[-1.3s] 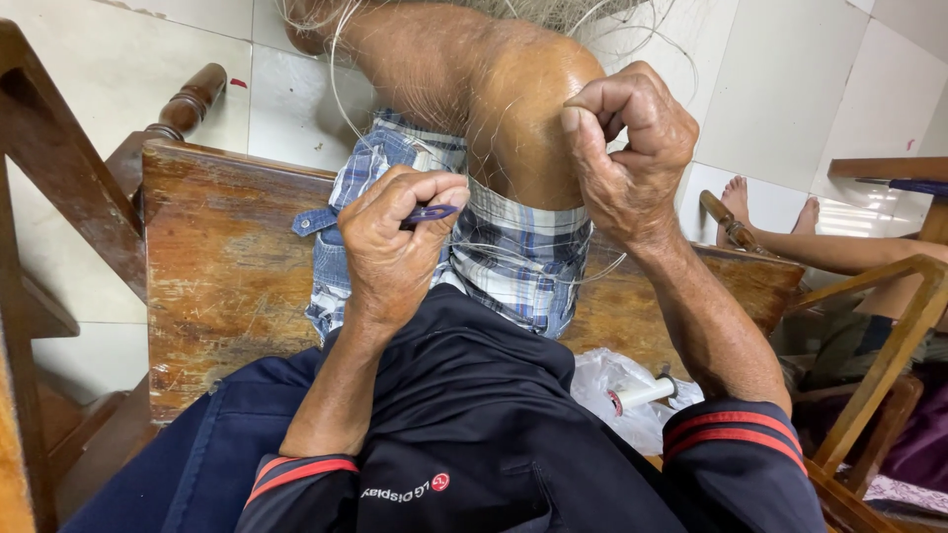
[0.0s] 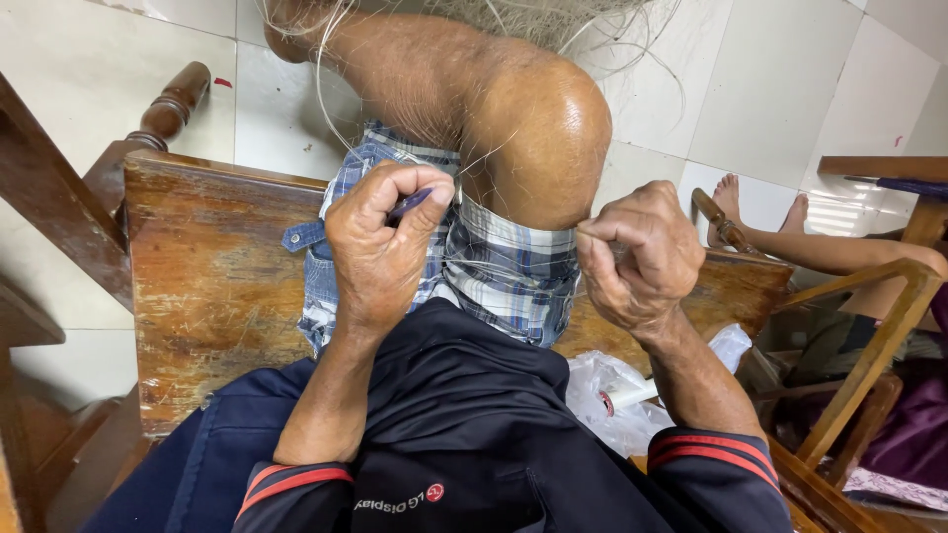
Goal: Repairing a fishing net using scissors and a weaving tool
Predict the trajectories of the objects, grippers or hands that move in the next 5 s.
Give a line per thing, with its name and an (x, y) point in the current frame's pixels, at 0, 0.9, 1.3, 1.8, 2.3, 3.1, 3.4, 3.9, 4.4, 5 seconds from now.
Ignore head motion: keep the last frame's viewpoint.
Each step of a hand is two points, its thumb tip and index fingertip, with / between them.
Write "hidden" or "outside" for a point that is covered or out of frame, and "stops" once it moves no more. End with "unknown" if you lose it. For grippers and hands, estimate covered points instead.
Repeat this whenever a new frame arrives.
purple netting needle: (409, 203) (418, 206) (410, 190) (402, 173) (401, 151) (455, 62) (414, 87) (432, 80) (405, 81) (432, 120)
left hand: (447, 180)/(447, 180) (454, 182)/(452, 184) (442, 170)/(442, 172) (433, 157)/(431, 164) (435, 130)/(427, 136) (466, 52)/(469, 55) (450, 61)/(438, 68) (469, 60)/(456, 59) (412, 54)/(430, 47) (448, 77)/(451, 91)
right hand: (579, 227)/(584, 229) (588, 189)/(594, 191) (569, 149)/(576, 138) (589, 126)/(601, 115) (586, 124)/(596, 121) (592, 132)/(593, 131) (580, 140)/(585, 136) (574, 169)/(583, 173) (547, 132)/(554, 127) (565, 116)/(563, 118)

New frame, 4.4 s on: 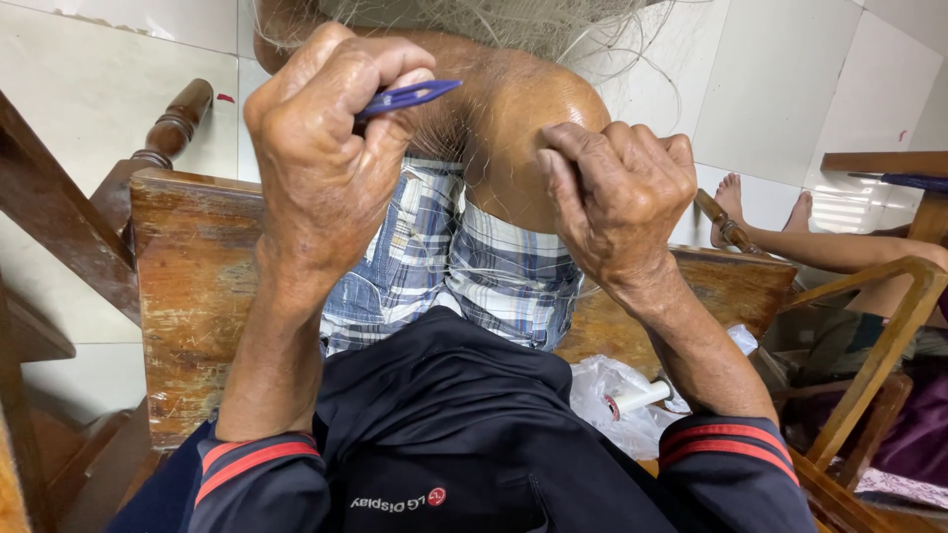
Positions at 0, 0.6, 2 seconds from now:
purple netting needle: (403, 98) (430, 135) (406, 127)
translucent nylon fishing net: (498, 83) (507, 92) (504, 103)
left hand: (409, 72)/(427, 66) (444, 94)/(448, 107) (465, 118)/(465, 121)
right hand: (543, 142)/(551, 136) (561, 125)/(559, 127) (563, 128)/(561, 125)

